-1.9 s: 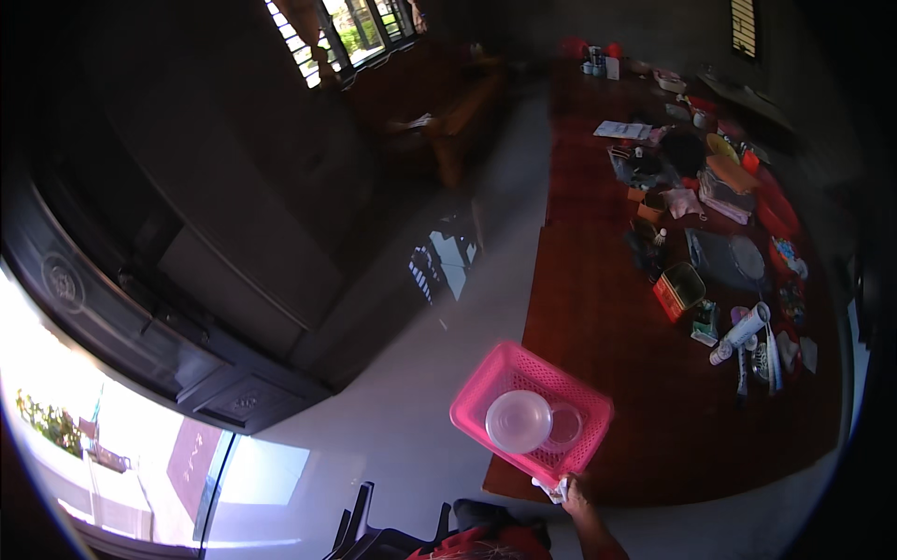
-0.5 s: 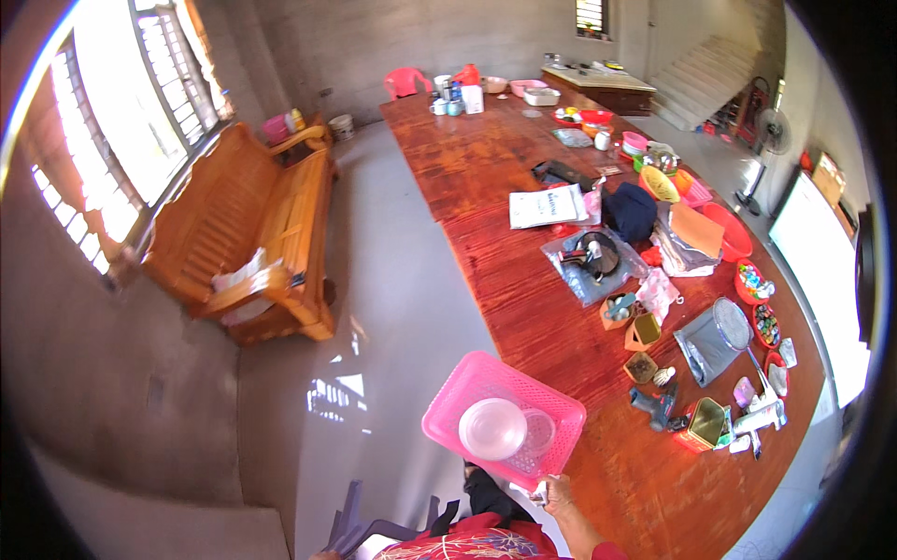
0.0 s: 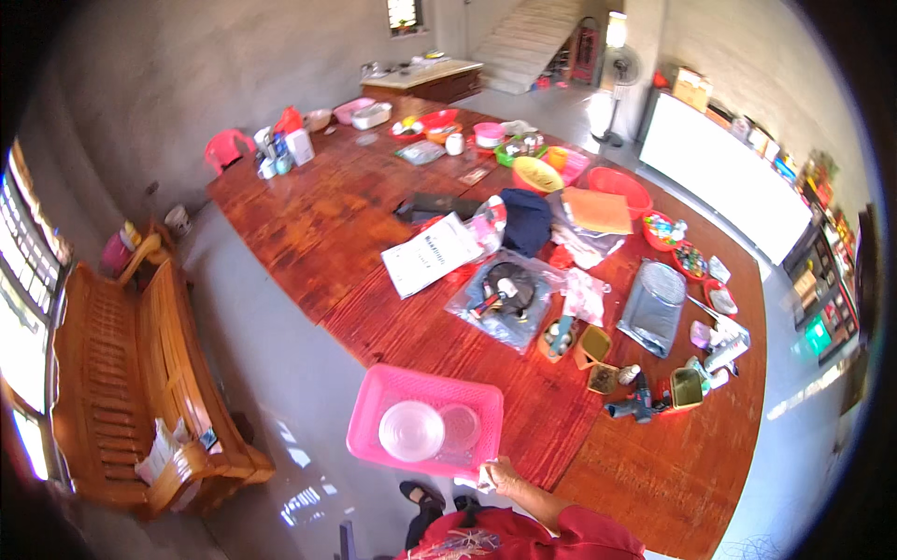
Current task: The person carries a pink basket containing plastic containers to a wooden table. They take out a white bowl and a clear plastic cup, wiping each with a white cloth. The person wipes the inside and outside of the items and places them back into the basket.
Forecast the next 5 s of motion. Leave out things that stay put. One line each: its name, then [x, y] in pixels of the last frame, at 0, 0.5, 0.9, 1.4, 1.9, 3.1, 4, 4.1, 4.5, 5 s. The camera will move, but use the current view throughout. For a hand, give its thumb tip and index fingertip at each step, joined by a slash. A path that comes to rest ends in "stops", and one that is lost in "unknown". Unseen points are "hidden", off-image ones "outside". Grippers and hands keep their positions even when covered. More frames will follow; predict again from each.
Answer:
pink plastic basket: [426, 421] [396, 379] [371, 339] [358, 317] [349, 295] [341, 291] [331, 280] [332, 278] [333, 274] [335, 264]
stack of translucent plastic bowls: [411, 430] [388, 386] [363, 343] [350, 319] [337, 305] [325, 299] [308, 285] [307, 282] [307, 278] [312, 268]
small clear plastic cup: [458, 428] [426, 385] [395, 343] [377, 321] [366, 299] [355, 297] [348, 289] [348, 286] [349, 281] [347, 271]
white cloth: [478, 482] [439, 436] [404, 389] [375, 363] [359, 337] [331, 329] [326, 314] [328, 313] [335, 316] [339, 305]
purple plastic chair: [350, 543] [294, 536] [260, 490] [239, 410] [231, 386] [243, 339] [198, 313] [197, 308] [223, 313] hidden
left hand: outside [306, 554]/[297, 545] [272, 503]/[268, 495] [246, 424]/[246, 422] [230, 392]/[232, 394] [223, 337]/[224, 340] [218, 318]/[218, 321] [217, 317]/[220, 322] [226, 310]/[229, 314] [237, 299]/[242, 303]
right hand: [478, 469]/[480, 470] [442, 422]/[443, 424] [407, 378]/[410, 381] [373, 365]/[380, 363] [365, 327]/[366, 327] [340, 320]/[340, 326] [333, 307]/[338, 311] [332, 307]/[339, 308] [337, 309]/[345, 307] [341, 295]/[348, 296]

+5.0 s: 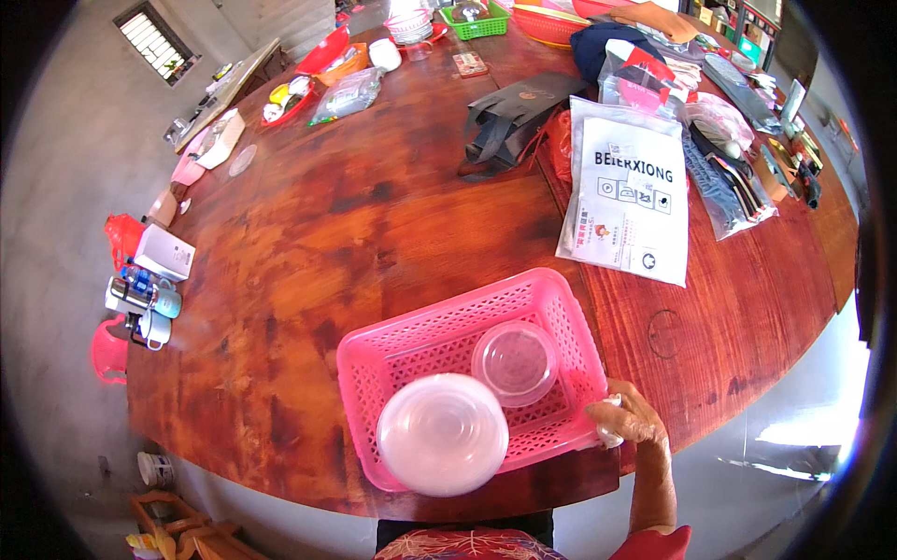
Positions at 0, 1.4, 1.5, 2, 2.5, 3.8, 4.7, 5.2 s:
pink plastic basket: [472, 378] [486, 377] [473, 394] [382, 422] [346, 446] [288, 382] [255, 424] [255, 424]
stack of translucent plastic bowls: [442, 434] [512, 415] [499, 430] [383, 430] [343, 437] [256, 392] [224, 399] [470, 382]
small clear plastic cup: [514, 363] [536, 343] [516, 357] [429, 403] [400, 439] [326, 366] [299, 391] [299, 391]
white cloth: [610, 426] [627, 423] [615, 430] [515, 470] [480, 498] [398, 417] [289, 458] [492, 456]
left hand: [341, 554]/[348, 545] outside outside [318, 545]/[307, 536] [305, 466]/[278, 433] [284, 426]/[235, 373] [217, 414]/[216, 372] [453, 387]/[448, 336]
right hand: [590, 411]/[582, 394] [617, 402]/[622, 379] [603, 404]/[603, 388] [503, 440]/[498, 438] [476, 470]/[474, 468] [385, 384]/[392, 388] [277, 443]/[275, 383] [499, 436]/[504, 390]

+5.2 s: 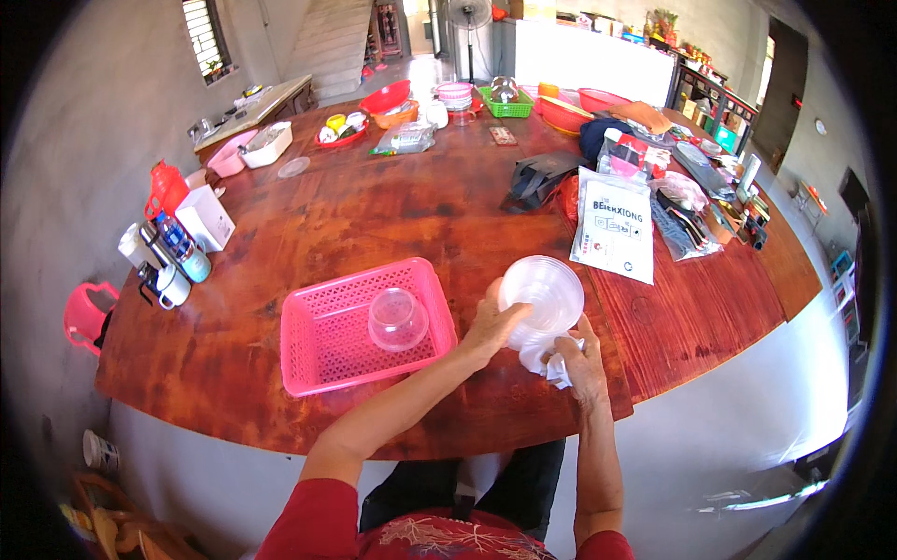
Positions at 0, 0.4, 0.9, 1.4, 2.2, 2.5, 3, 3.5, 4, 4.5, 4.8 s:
pink plastic basket: [367, 326] [367, 326] [368, 327] [402, 310] [356, 327] [374, 340] stops
stack of translucent plastic bowls: [540, 301] [543, 299] [542, 300] [542, 300] [539, 299] [540, 301] [546, 298] [521, 344] [508, 354] [517, 330] [517, 330]
small clear plastic cup: [397, 319] [397, 319] [396, 319] [427, 292] [376, 308] [386, 314] stops
white cloth: [551, 363] [559, 357] [529, 403] [459, 404] [567, 344] [563, 353] [564, 355] [540, 405] [526, 417] [498, 409] [495, 407]
left hand: [529, 305]/[516, 284] [536, 293]/[487, 271] [389, 381]/[385, 368] [448, 341]/[439, 327] [364, 384]/[355, 379] [415, 397]/[402, 361] [541, 342]/[517, 290] [512, 390]/[478, 330] [489, 389]/[453, 326] [508, 365]/[507, 352] [510, 364]/[508, 354]
right hand: [559, 338]/[558, 311] [569, 333]/[573, 313] [512, 409]/[530, 380] [466, 421]/[459, 399] [571, 339]/[568, 305] [566, 348]/[564, 312] [566, 347]/[555, 319] [541, 389]/[540, 361] [530, 404]/[536, 369] [506, 404]/[508, 384] [503, 400]/[507, 379]

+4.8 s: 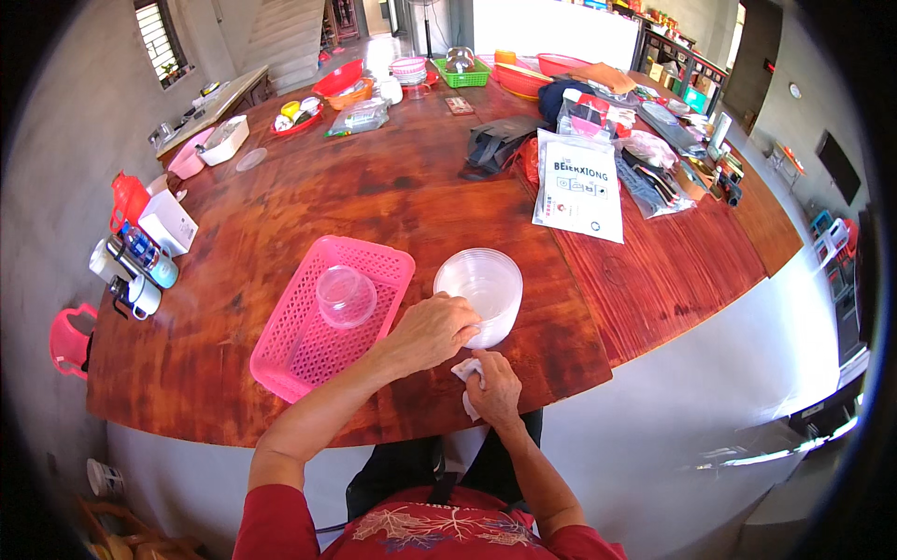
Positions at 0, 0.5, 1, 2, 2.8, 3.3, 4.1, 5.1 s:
clear plastic bowl: [478, 287] [472, 276] [391, 348] [415, 368] [404, 439] [432, 472] [394, 428] [445, 463]
white cloth: [468, 381] [468, 379] [459, 386] [386, 380] [440, 402] [483, 444] [436, 407] hidden
purple plastic chair: [329, 532] [329, 532] [329, 532] [329, 532] [329, 532] [318, 558] hidden hidden
left hand: [476, 336]/[473, 325] [468, 300]/[471, 294] [387, 373]/[382, 376] [401, 410]/[410, 386] [401, 471]/[417, 466] [338, 533]/[335, 521] [315, 514]/[311, 506] [428, 496]/[421, 491]
right hand: [476, 373]/[478, 351] [474, 371]/[478, 350] [470, 396]/[475, 365] [396, 427]/[392, 391] [443, 421]/[420, 382] [464, 448]/[456, 434] [422, 421]/[416, 410] [534, 425]/[535, 428]

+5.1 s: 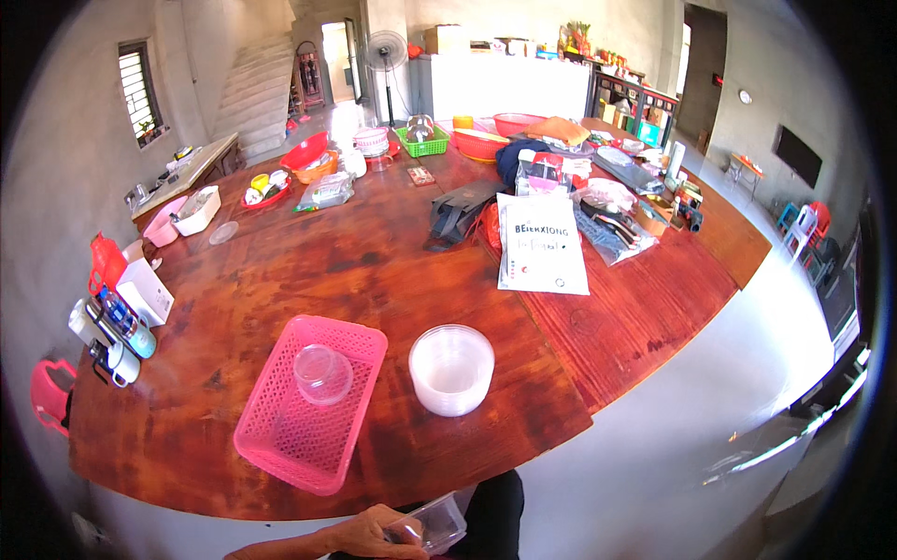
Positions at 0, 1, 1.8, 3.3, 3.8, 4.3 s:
clear plastic bowl: [433, 525] [416, 490] hidden [397, 474] [396, 485] [372, 424]
white cloth: hidden hidden hidden [411, 448] [388, 441] [351, 451]
left hand: [422, 557]/[414, 553] [414, 529]/[406, 529] [378, 520]/[372, 522] [417, 509]/[420, 493] [413, 529]/[416, 511] [343, 444]/[374, 427]
right hand: [521, 477]/[522, 480] [484, 454]/[492, 452] [471, 457]/[482, 455] [416, 444]/[414, 427] [399, 432]/[387, 421] [349, 488]/[334, 480]

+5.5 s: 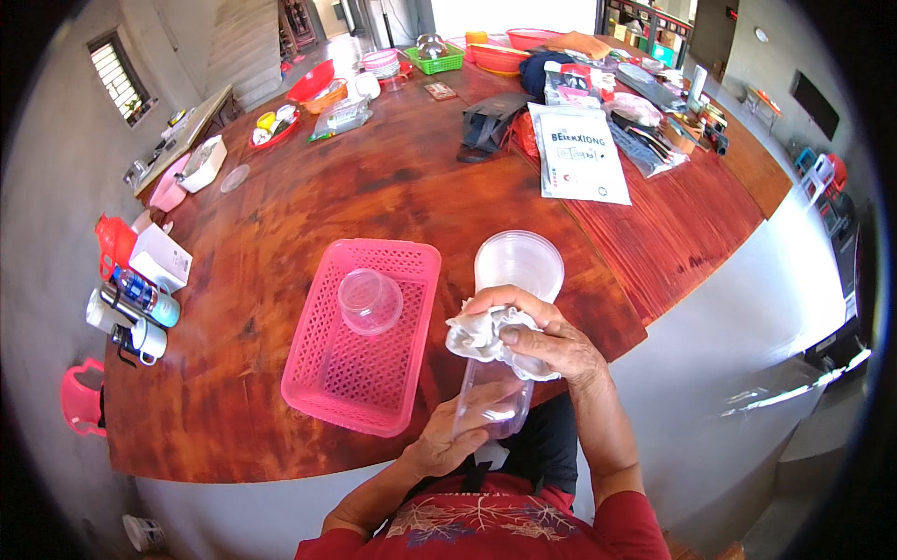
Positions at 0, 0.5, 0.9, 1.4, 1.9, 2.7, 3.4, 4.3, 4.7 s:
clear plastic bowl: [495, 393] [470, 362] [483, 393] [462, 403] [446, 401] [446, 357] [463, 361] [451, 346] [443, 365]
white cloth: [495, 340] [425, 429] [481, 340] [463, 371] [465, 382] [488, 384] [430, 392] [455, 370] [499, 367]
left hand: [493, 434]/[513, 406] [482, 416]/[463, 369] [495, 432]/[498, 403] [480, 446]/[481, 426] [471, 436]/[459, 397] [452, 395]/[437, 338] [448, 378]/[475, 351] [428, 369]/[437, 335] [387, 363]/[411, 330]
right hand: [502, 338]/[474, 312] [441, 454]/[414, 437] [483, 347]/[478, 313] [467, 395]/[460, 360] [464, 411]/[461, 384] [474, 415]/[481, 386] [443, 445]/[427, 418] [440, 426]/[437, 405] [488, 391]/[495, 350]

